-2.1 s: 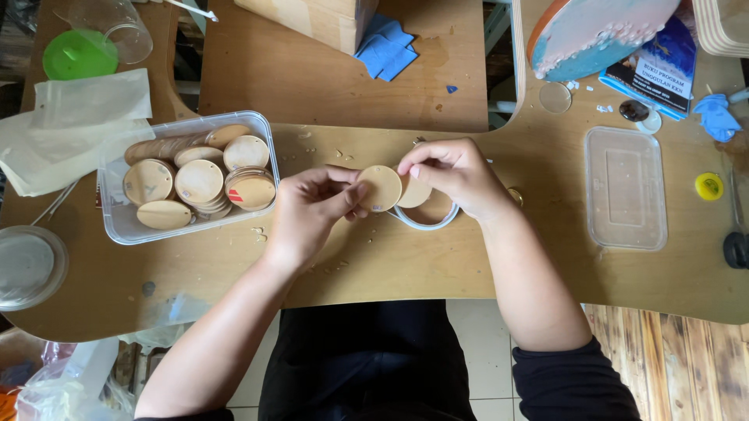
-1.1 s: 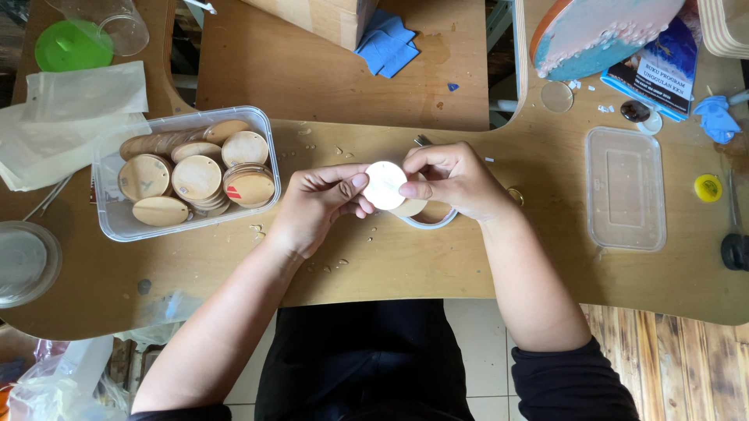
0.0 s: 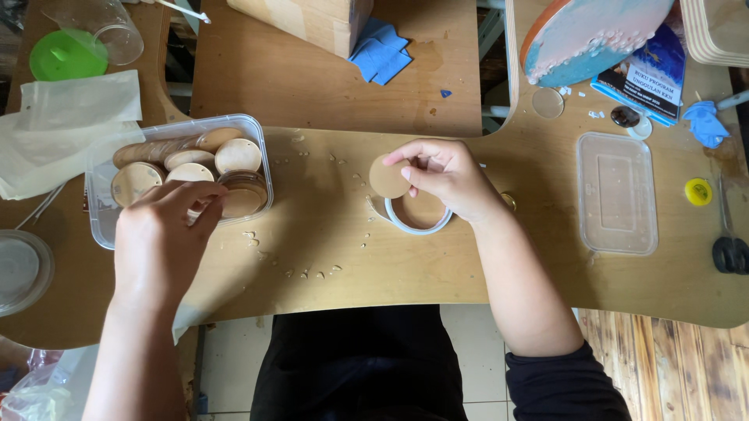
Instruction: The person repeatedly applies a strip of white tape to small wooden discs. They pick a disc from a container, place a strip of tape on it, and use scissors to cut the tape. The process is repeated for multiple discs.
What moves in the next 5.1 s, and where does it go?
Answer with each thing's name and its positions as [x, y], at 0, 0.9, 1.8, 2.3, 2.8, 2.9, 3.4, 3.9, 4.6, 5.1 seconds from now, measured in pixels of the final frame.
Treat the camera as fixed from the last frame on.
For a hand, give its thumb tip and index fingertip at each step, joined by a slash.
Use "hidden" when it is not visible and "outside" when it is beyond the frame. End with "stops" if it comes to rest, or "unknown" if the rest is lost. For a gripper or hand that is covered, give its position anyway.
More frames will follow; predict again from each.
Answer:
round wooden disc: [211, 206] [238, 199] stops
round wooden disc: [390, 175] [380, 165] [371, 159] [357, 153] [354, 150] [362, 151] [380, 160] [395, 171] stops
roll of white tape: [419, 203] [419, 203] [419, 197] [420, 194] [431, 195] [433, 216] [404, 222] [410, 232] stops
left hand: [218, 200]/[222, 196] [393, 162]/[391, 148] [361, 157]/[370, 135] [366, 151]/[369, 149] [347, 143]/[365, 124] [349, 141]/[368, 123] [375, 165]/[380, 137] [384, 174]/[396, 151] [384, 173]/[398, 153] [388, 172]/[398, 161]
right hand: [403, 171]/[389, 164] [386, 168]/[380, 145] [404, 225]/[402, 201] [393, 225]/[385, 215] [417, 211]/[414, 207] [427, 208]/[427, 202] [400, 189]/[403, 188] stops

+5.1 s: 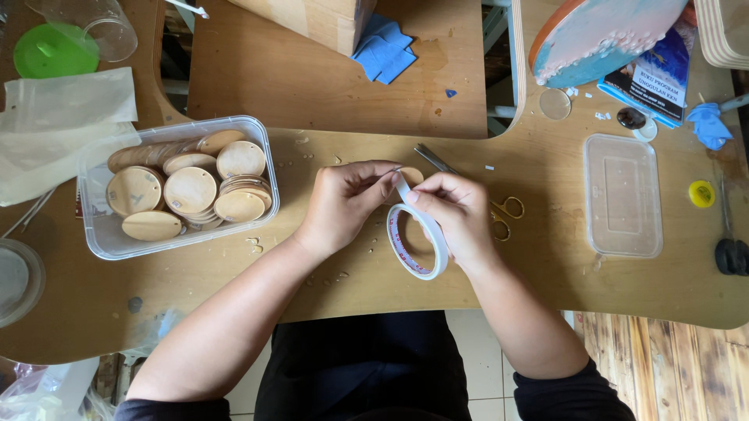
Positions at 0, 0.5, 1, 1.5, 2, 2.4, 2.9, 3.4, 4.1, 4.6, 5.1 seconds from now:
round wooden disc: [404, 179] [392, 166] [378, 160] [374, 157] [375, 158] [377, 159] [369, 167] [364, 169] [367, 182] [392, 171] [396, 155]
roll of white tape: [417, 241] [409, 235] [406, 224] [416, 218] [417, 218] [417, 218] [416, 217] [415, 214] [406, 201] [384, 211] [377, 230]
left hand: [397, 177]/[406, 166] [385, 163]/[396, 152] [373, 154]/[381, 142] [367, 154]/[373, 138] [380, 166]/[377, 139] [381, 174]/[372, 141] [377, 180]/[377, 149] [372, 177]/[374, 153] [388, 173]/[385, 159] [386, 180]/[373, 161] [384, 172]/[398, 167]
right hand: [411, 196]/[411, 196] [406, 196]/[401, 192] [397, 221]/[392, 186] [405, 213]/[398, 194] [404, 210]/[399, 196] [405, 210]/[398, 195] [404, 210]/[398, 194] [397, 207]/[394, 189] [445, 201]/[448, 174] [502, 229]/[511, 212] [506, 233]/[509, 206]

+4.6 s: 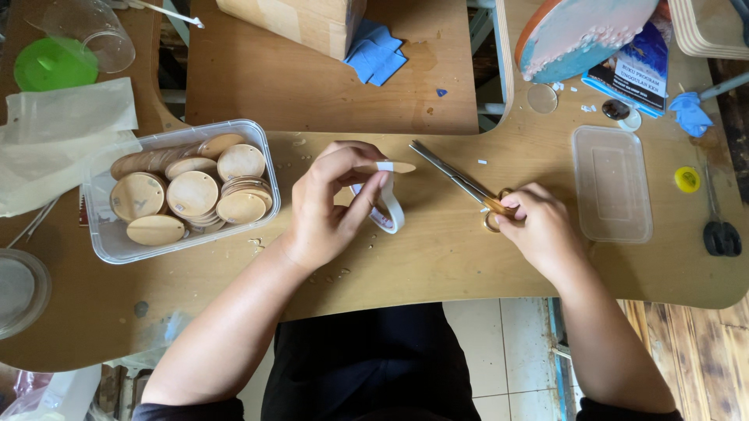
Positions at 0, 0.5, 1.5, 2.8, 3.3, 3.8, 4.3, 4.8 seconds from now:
round wooden disc: [387, 167] [391, 152] [400, 155] [413, 169] [413, 173] stops
roll of white tape: [382, 206] [375, 225] [381, 222] [382, 227] [378, 229] [384, 231] [382, 231] [378, 241]
gold-handled scissors: [466, 186] [468, 187] [466, 199] [482, 205] [484, 209] [483, 211] [488, 210] [490, 206]
left hand: [382, 176]/[369, 158] [379, 169]/[393, 163] [373, 185]/[403, 168] [403, 199]/[413, 184] [398, 195]/[409, 190] [392, 191]/[411, 195] [393, 198]/[413, 195] [400, 197]/[417, 193]
right hand: [497, 222]/[504, 206] [501, 226]/[502, 200] [524, 239]/[500, 194] [544, 225]/[511, 203] [556, 234]/[519, 206] [552, 239]/[513, 209] [549, 229]/[520, 210] [548, 221]/[519, 207]

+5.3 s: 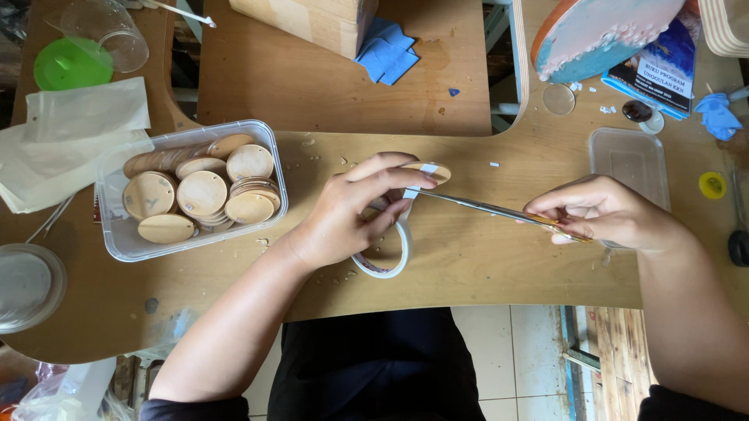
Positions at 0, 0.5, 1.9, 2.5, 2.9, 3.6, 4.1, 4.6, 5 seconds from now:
round wooden disc: [425, 174] [422, 177] [423, 172] [417, 162] [409, 151] [402, 152] [404, 155] [407, 166] [405, 165]
roll of white tape: [380, 246] [379, 245] [373, 249] [371, 251] [372, 251] [363, 242] stops
gold-handled scissors: [501, 210] [501, 211] [499, 208] [495, 212] [489, 202] [467, 204] stops
left hand: [406, 198]/[430, 186] [408, 199]/[428, 190] [402, 200]/[430, 183] [399, 201]/[421, 169] [393, 200]/[419, 153] [381, 162]/[408, 149] [385, 164]/[405, 142] [389, 159]/[391, 167] [387, 158]/[390, 169]
right hand: [565, 230]/[528, 212] [564, 229]/[530, 214] [560, 223]/[534, 211] [556, 236]/[529, 219] [532, 244]/[526, 212] [499, 222]/[491, 205] [406, 160]/[402, 152] [410, 155]/[409, 170] [398, 178]/[405, 172]

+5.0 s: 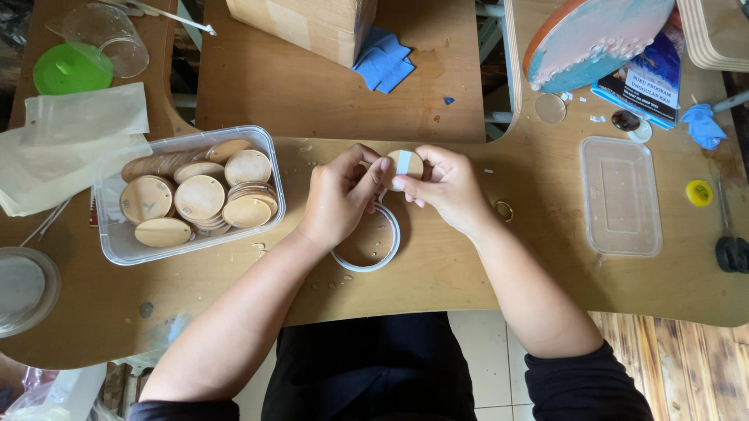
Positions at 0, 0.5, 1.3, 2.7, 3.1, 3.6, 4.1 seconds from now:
round wooden disc: [403, 170] [404, 167] [400, 164] [284, 170] [233, 218] [239, 211] [237, 195]
left hand: [385, 162]/[387, 172] [384, 161]/[386, 172] [377, 162]/[377, 157] [266, 178]/[266, 157] [242, 215]/[241, 206] [235, 217]/[233, 195] [221, 200]/[225, 191]
right hand: [395, 182]/[402, 176] [400, 188]/[399, 169] [411, 173]/[401, 165] [387, 202]/[385, 173] [389, 190]/[388, 173] [388, 193]/[384, 179] [388, 193]/[384, 183]

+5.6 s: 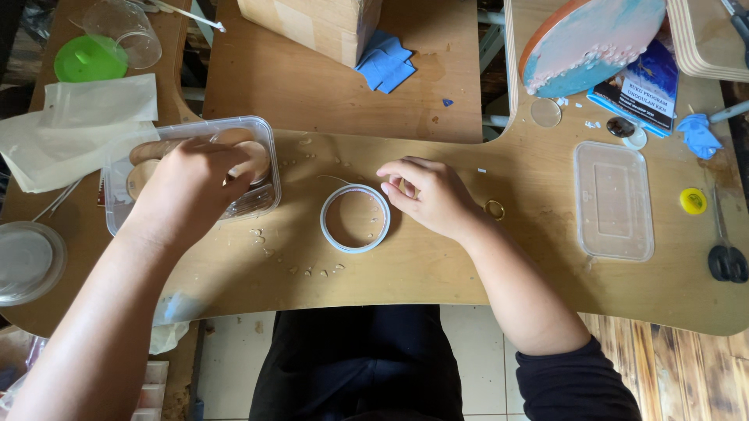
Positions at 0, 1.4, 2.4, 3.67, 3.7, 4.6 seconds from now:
round wooden disc: [247, 161] [333, 112] [373, 133] [389, 149] [390, 150] [394, 160]
roll of white tape: [355, 219] [385, 217] [386, 194] [393, 229] stops
left hand: [242, 176]/[231, 185] [321, 115]/[321, 109] [376, 152]/[377, 147] [379, 158]/[386, 137] [379, 159]/[386, 138] [394, 159]/[401, 150]
right hand: [386, 186]/[384, 179] [390, 189]/[390, 176] [401, 178]/[402, 162] [393, 181]/[395, 182] stops

